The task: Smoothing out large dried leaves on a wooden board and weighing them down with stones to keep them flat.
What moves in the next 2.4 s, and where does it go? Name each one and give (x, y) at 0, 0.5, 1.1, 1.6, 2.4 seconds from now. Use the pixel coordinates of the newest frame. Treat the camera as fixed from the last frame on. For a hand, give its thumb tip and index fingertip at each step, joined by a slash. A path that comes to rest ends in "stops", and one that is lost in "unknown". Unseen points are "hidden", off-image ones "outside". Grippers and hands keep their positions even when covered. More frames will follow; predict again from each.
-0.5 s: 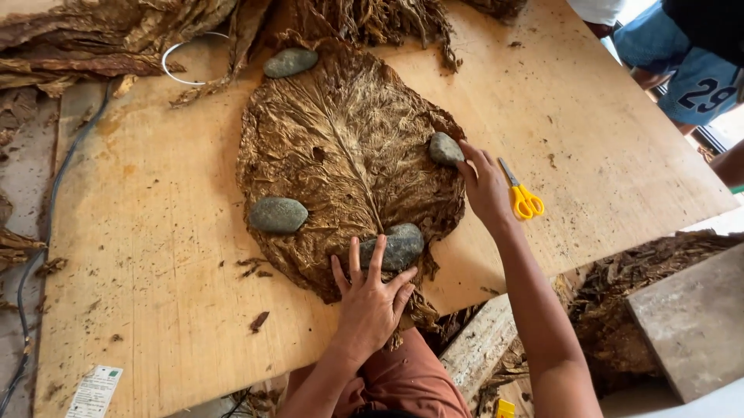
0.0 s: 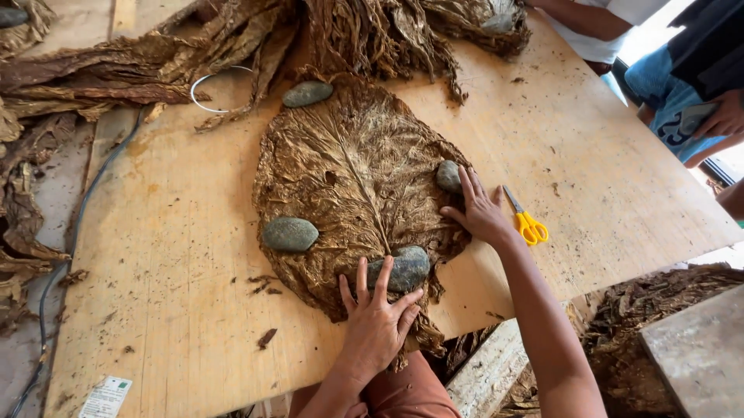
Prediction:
right hand: (441, 207)/(460, 166) (481, 180)/(480, 182) (470, 163)/(483, 168) (472, 172)/(483, 191) (469, 196)/(487, 187)

